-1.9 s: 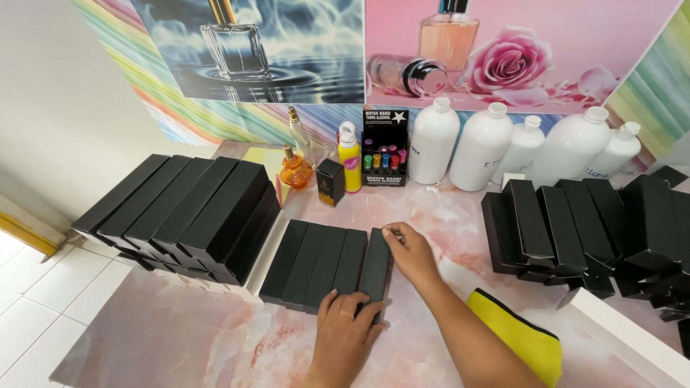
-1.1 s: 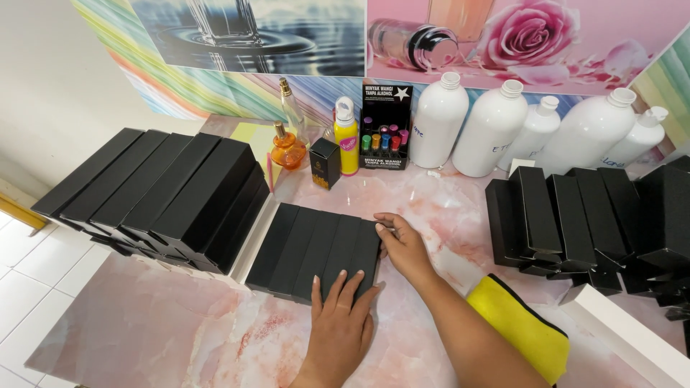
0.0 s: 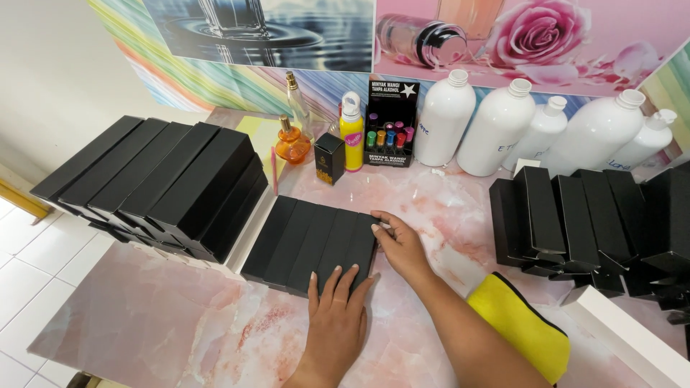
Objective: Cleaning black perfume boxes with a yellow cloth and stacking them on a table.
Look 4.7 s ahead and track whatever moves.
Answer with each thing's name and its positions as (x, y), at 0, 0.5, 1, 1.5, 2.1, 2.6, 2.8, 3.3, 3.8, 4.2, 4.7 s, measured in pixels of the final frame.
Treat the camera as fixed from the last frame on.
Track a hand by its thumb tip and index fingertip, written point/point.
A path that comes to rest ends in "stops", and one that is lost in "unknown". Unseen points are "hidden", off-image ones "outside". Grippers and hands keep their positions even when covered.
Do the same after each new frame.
yellow cloth with black trim: (523, 324) (523, 324) (526, 327) (493, 311) (527, 321) stops
long black perfume box: hidden hidden outside outside outside outside outside (470, 295) (459, 312) (458, 308) (455, 304)
left hand: (360, 305)/(372, 278) (389, 308)/(380, 279) (446, 306)/(464, 285) (459, 314)/(468, 283) outside outside outside/(664, 295) (423, 273)/(429, 247) (439, 308)/(430, 292) (440, 314)/(434, 277) (422, 289)/(424, 293)
right hand: (375, 227)/(371, 213) (383, 221)/(384, 204) (474, 302)/(468, 286) (480, 331)/(491, 295) outside outside outside (511, 301)/(522, 312) (493, 302)/(495, 302) (506, 294)/(503, 299) (490, 302)/(487, 301)

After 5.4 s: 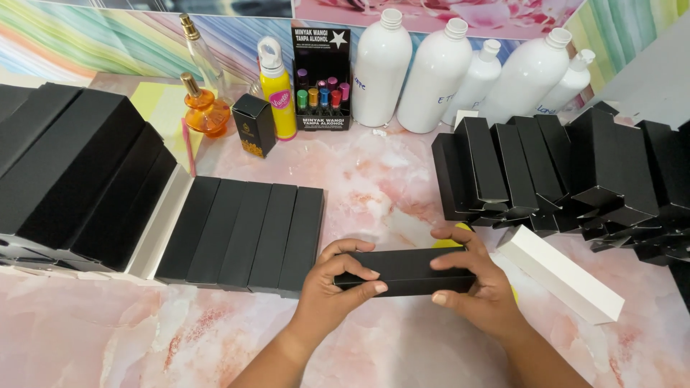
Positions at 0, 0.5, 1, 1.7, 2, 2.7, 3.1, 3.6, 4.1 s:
long black perfume box: (404, 272) (403, 276) (409, 280) (408, 276) (408, 275) (413, 270) (451, 279) (438, 280) (437, 260)
left hand: (383, 285)/(374, 281) (381, 283)/(371, 281) (393, 303)/(377, 255) (389, 307)/(369, 246) (381, 291)/(368, 249) (391, 294)/(387, 261) (411, 357)/(424, 279) (405, 336)/(417, 272) (413, 334)/(414, 266)
right hand: (434, 294)/(435, 268) (430, 284)/(431, 280) (445, 261)/(442, 264) (442, 276)/(444, 273) (442, 259)/(443, 262) (461, 264)/(455, 251) (490, 249)/(508, 237) (480, 257)/(480, 224) (431, 277)/(468, 218)

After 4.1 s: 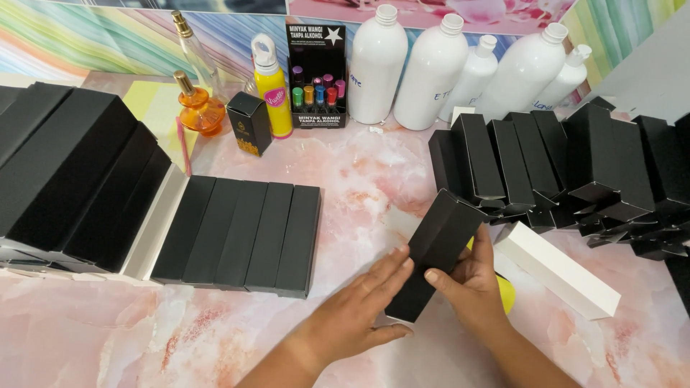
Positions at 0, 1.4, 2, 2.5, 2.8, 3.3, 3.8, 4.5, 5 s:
long black perfume box: (434, 257) (423, 264) (414, 267) (407, 257) (403, 268) (402, 262) (404, 255) (411, 250) (408, 256)
left hand: (411, 330)/(411, 263) (403, 303)/(395, 245) (395, 293)/(388, 254) (376, 274)/(377, 260) (375, 284)/(377, 280) (372, 278)/(368, 279) (375, 285)/(364, 290) (377, 274)/(374, 265) (399, 307)/(400, 259)
right hand: (429, 273)/(466, 214) (423, 293)/(431, 254) (403, 288)/(404, 255) (399, 293)/(400, 253) (393, 300)/(383, 274) (395, 295)/(392, 273) (400, 287)/(398, 257) (393, 291)/(411, 250) (406, 298)/(418, 243)

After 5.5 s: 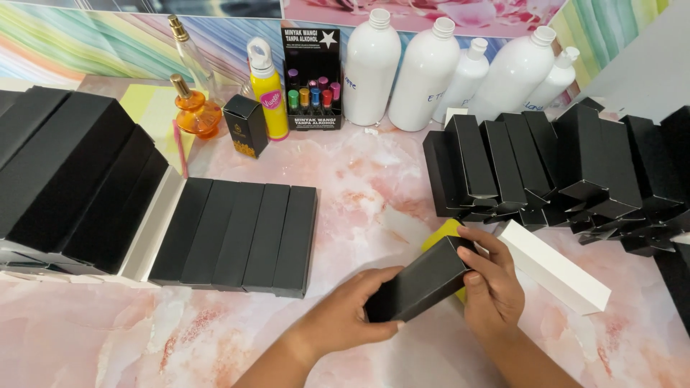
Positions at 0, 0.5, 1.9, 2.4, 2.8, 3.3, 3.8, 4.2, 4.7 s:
yellow cloth with black trim: (447, 246) (447, 246) (426, 260) (429, 293) (397, 297) (444, 236) (381, 311) (439, 244) (429, 291)
long black perfume box: (420, 281) (413, 272) (375, 237) (377, 242) (383, 245) (389, 259) (369, 236) (391, 260) (372, 243)
left hand: (398, 325)/(409, 271) (406, 324)/(409, 261) (353, 249)/(378, 246) (349, 244)/(383, 261) (360, 247)/(379, 268) (375, 261)/(372, 292) (345, 241)/(370, 247) (371, 260)/(384, 281) (366, 263)/(358, 235)
right hand: (474, 273)/(460, 254) (459, 259)/(457, 244) (423, 285)/(439, 244) (443, 308)/(473, 288) (407, 316)/(407, 295) (450, 252)/(464, 237) (392, 332)/(387, 311) (447, 263)/(462, 241) (453, 329)/(460, 286)

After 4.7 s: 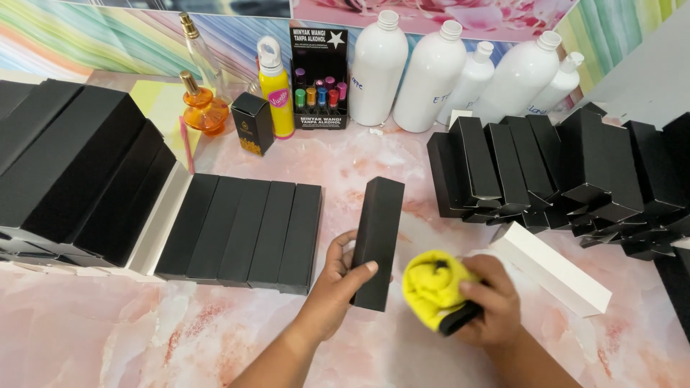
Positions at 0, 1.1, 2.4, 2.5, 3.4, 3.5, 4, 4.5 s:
yellow cloth with black trim: (439, 290) (391, 301) (404, 291) (428, 264) (404, 278) (429, 251) (421, 271) (450, 255)
long black perfume box: (376, 244) (381, 244) (414, 227) (414, 232) (408, 227) (404, 234) (406, 229) (406, 242)
left hand: (371, 263)/(362, 235) (354, 247)/(366, 236) (395, 297)/(384, 239) (393, 293)/(388, 241) (387, 296)/(381, 237) (388, 290)/(383, 237) (372, 261)/(380, 253) (359, 260)/(378, 239)
right hand: (456, 330)/(463, 287) (407, 331)/(403, 300) (415, 320)/(419, 288) (437, 292)/(446, 264) (416, 305)/(420, 274) (437, 277)/(446, 249) (426, 301)/(442, 272) (460, 273)/(477, 251)

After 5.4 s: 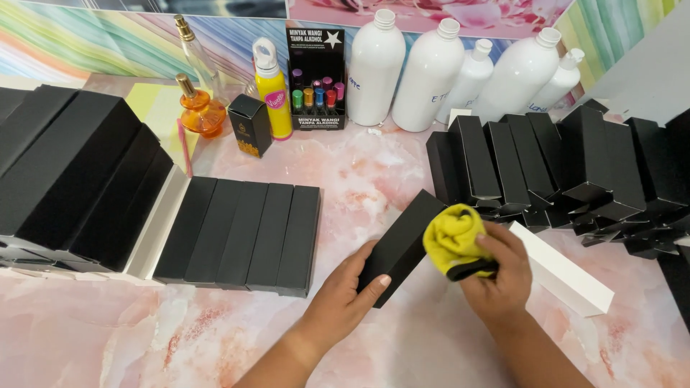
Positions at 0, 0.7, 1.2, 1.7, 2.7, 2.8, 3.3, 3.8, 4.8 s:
yellow cloth with black trim: (457, 242) (408, 286) (436, 248) (440, 257) (455, 243) (439, 252) (404, 292) (436, 285) (419, 282)
long black perfume box: (399, 248) (387, 244) (390, 251) (392, 257) (390, 265) (388, 262) (385, 254) (352, 232) (344, 226)
left hand: (386, 276)/(386, 239) (356, 251)/(376, 251) (369, 260)/(384, 244) (380, 290)/(383, 252) (371, 260)/(390, 279) (368, 258)/(390, 265) (364, 254)/(382, 249) (356, 255)/(356, 229) (346, 250)/(344, 218)
right hand: (466, 258)/(483, 237) (420, 308)/(423, 276) (436, 274)/(456, 246) (455, 273)/(462, 248) (459, 256)/(478, 236) (441, 275)/(460, 247) (415, 303)/(417, 277) (441, 308)/(460, 270) (437, 285)/(419, 283)

